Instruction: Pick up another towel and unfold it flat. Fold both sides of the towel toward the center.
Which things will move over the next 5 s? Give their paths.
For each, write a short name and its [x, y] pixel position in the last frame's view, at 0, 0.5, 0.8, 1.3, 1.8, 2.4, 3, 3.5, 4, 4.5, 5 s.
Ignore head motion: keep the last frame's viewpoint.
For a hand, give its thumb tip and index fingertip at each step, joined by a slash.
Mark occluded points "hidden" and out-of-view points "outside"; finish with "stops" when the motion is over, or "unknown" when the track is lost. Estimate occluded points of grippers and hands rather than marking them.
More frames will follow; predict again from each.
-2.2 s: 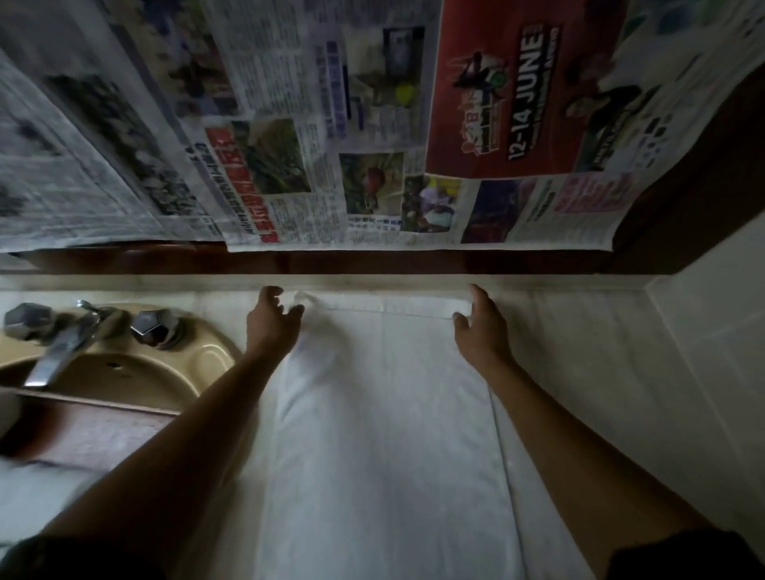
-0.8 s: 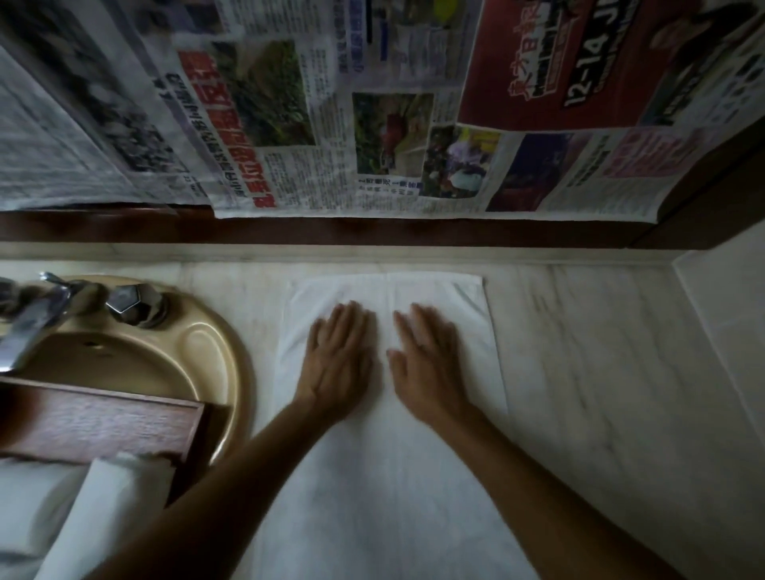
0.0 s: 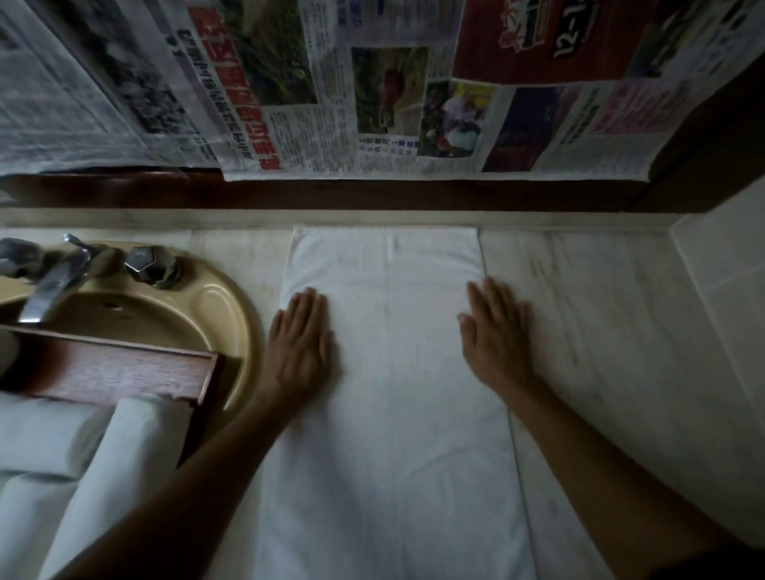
white hand towel: [392, 407] [392, 407] [392, 407] [389, 420] [393, 401] [388, 402] [386, 428] [390, 437] [390, 437] [395, 444] [401, 464]
left hand: [323, 332]/[314, 302] [308, 408]/[299, 368] [372, 518]/[369, 464] [360, 577]/[349, 508] [357, 420]/[350, 374] [325, 560]/[323, 498] outside/[327, 537] [365, 577]/[356, 524] [508, 439]/[481, 391] [535, 471]/[491, 452] [529, 477]/[508, 465]
right hand: [467, 315]/[478, 290] [486, 375]/[493, 343] [405, 517]/[405, 464] [425, 553]/[437, 492] [415, 408]/[425, 367] [440, 523]/[450, 475] [428, 562]/[436, 504] [459, 517]/[462, 483] [479, 292]/[479, 263] [476, 279]/[484, 278] [499, 273]/[501, 266]

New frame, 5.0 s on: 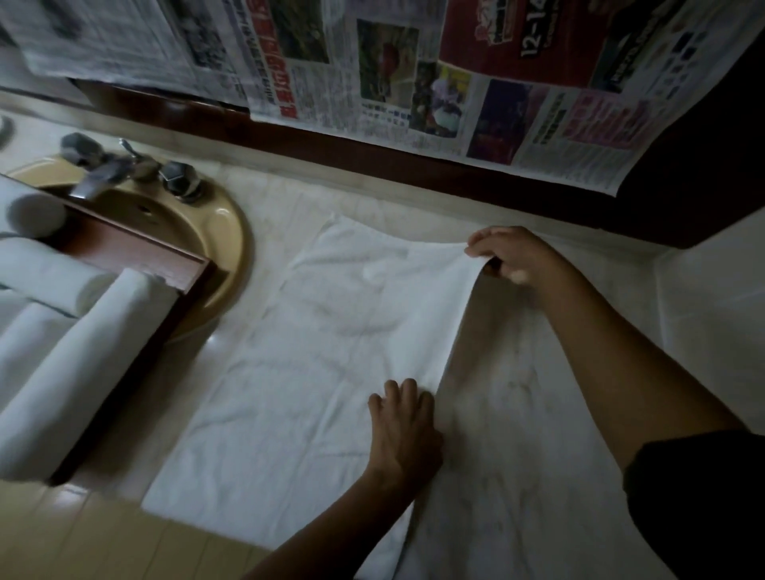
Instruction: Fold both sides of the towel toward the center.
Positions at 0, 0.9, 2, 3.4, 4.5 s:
white hand towel: [329, 383] [299, 364] [289, 351] [270, 359] [258, 376]
left hand: [431, 422]/[423, 416] [277, 351]/[281, 359] [244, 338]/[237, 347] [217, 428]/[229, 433] [195, 495]/[201, 489]
right hand: [465, 253]/[467, 246] [337, 223]/[344, 227] [326, 229]/[328, 227] [279, 331]/[278, 301] [251, 391]/[242, 355]

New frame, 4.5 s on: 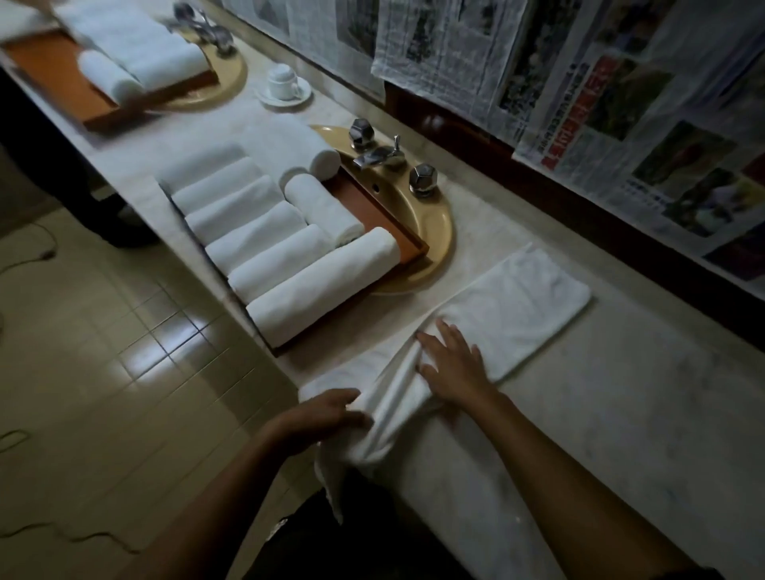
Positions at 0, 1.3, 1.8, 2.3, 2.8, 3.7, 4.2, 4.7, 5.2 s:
white hand towel: [442, 353] [436, 350] [429, 368] [442, 378] [447, 375] [473, 354] [470, 339] [470, 342] [483, 327]
left hand: [374, 417]/[371, 415] [243, 415]/[255, 407] [338, 387]/[342, 379] [357, 408]/[348, 406] [361, 394]/[359, 387] [416, 394]/[429, 380] [448, 398]/[462, 365] [445, 397]/[460, 364] [429, 418]/[446, 384]
right hand: [420, 362]/[420, 331] [414, 387]/[432, 360] [393, 435]/[400, 445] [428, 453]/[433, 466] [440, 448]/[458, 443] [480, 294]/[494, 273] [481, 283]/[488, 265] [461, 308]/[467, 287] [443, 343]/[433, 323]

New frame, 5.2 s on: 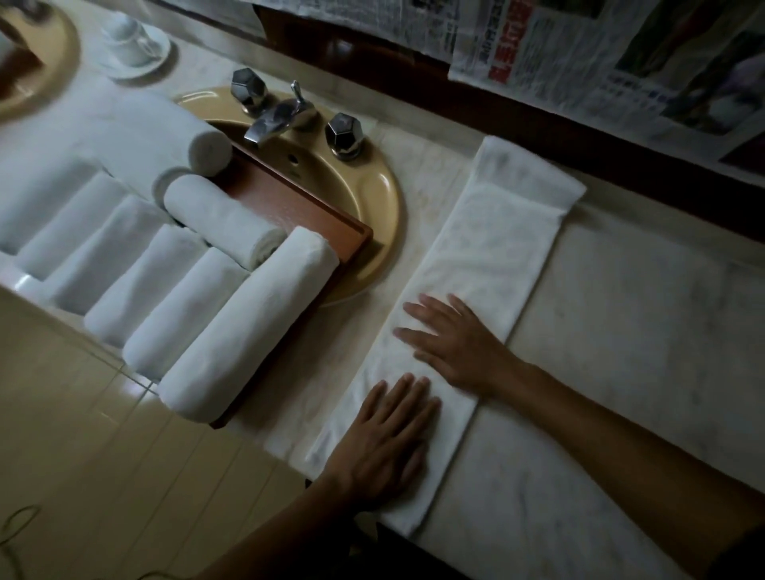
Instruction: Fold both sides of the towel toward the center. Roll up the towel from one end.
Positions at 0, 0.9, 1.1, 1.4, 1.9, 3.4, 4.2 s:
white hand towel: [460, 317] [440, 341] [437, 349] [433, 354] [429, 368] [436, 351] [434, 359]
left hand: [421, 443]/[432, 396] [337, 447]/[323, 430] [334, 454]/[316, 450] [329, 454]/[309, 448] [327, 487]/[301, 470] [316, 484]/[328, 483] [315, 470]/[324, 476]
right hand: [419, 343]/[402, 321] [406, 496]/[424, 458] [382, 541]/[398, 505] [401, 535]/[395, 522] [394, 565]/[397, 550] [386, 520]/[373, 505] [401, 521]/[390, 499]

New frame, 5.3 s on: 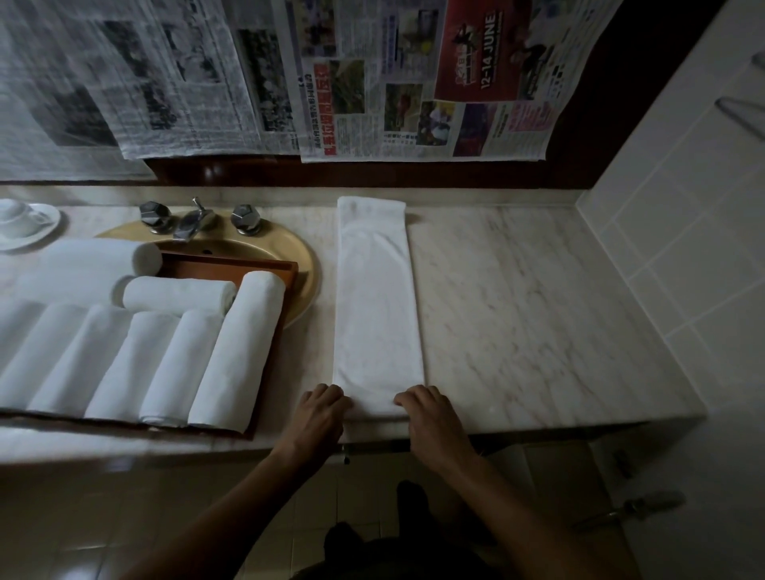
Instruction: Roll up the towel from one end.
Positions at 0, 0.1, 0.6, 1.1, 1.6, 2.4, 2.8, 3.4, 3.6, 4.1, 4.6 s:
white hand towel: [378, 311] [378, 311] [379, 311] [378, 305] [378, 318] [379, 306] [377, 312] [380, 320] [380, 316] [380, 311] [377, 336]
left hand: [329, 437]/[347, 414] [329, 435]/[347, 417] [344, 401]/[344, 396] [348, 458]/[361, 391] [351, 427]/[358, 413] [349, 456]/[368, 399] [344, 438]/[353, 398] [355, 404]/[355, 409] [357, 396]/[355, 400] [357, 427]/[369, 380] [358, 441]/[359, 414]
right hand: [420, 426]/[396, 405] [422, 421]/[398, 402] [408, 437]/[386, 413] [402, 429]/[388, 399] [411, 425]/[394, 414] [408, 435]/[386, 396] [409, 423]/[387, 395] [410, 408]/[400, 401] [408, 423]/[390, 408] [405, 420]/[391, 387] [396, 439]/[394, 411]

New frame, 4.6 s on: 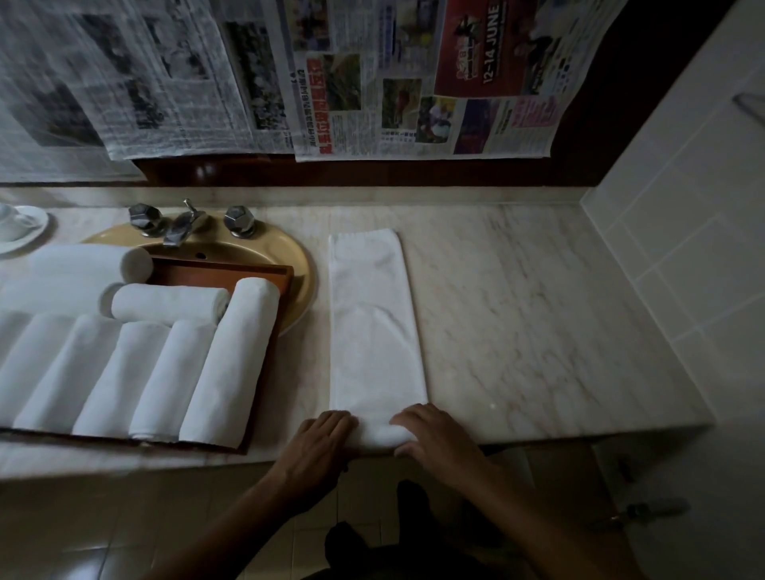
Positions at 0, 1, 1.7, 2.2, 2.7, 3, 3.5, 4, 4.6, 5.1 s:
white hand towel: [375, 344] [375, 338] [376, 327] [372, 320] [374, 319] [371, 317] [365, 347] [363, 347] [364, 341] [363, 331]
left hand: [356, 455]/[357, 426] [361, 419]/[350, 397] [375, 428]/[375, 390] [364, 417]/[368, 390] [362, 414]/[366, 389] [367, 413]/[368, 383] [349, 447]/[343, 407] [335, 403]/[334, 409] [341, 408]/[328, 382] [366, 423]/[360, 382]
right hand: [395, 452]/[393, 422] [415, 454]/[387, 419] [370, 360]/[359, 338] [328, 266]/[321, 250] [380, 241]/[386, 228] [390, 358]/[382, 348] [391, 438]/[380, 409] [394, 401]/[382, 392] [392, 428]/[374, 400] [391, 404]/[371, 373]

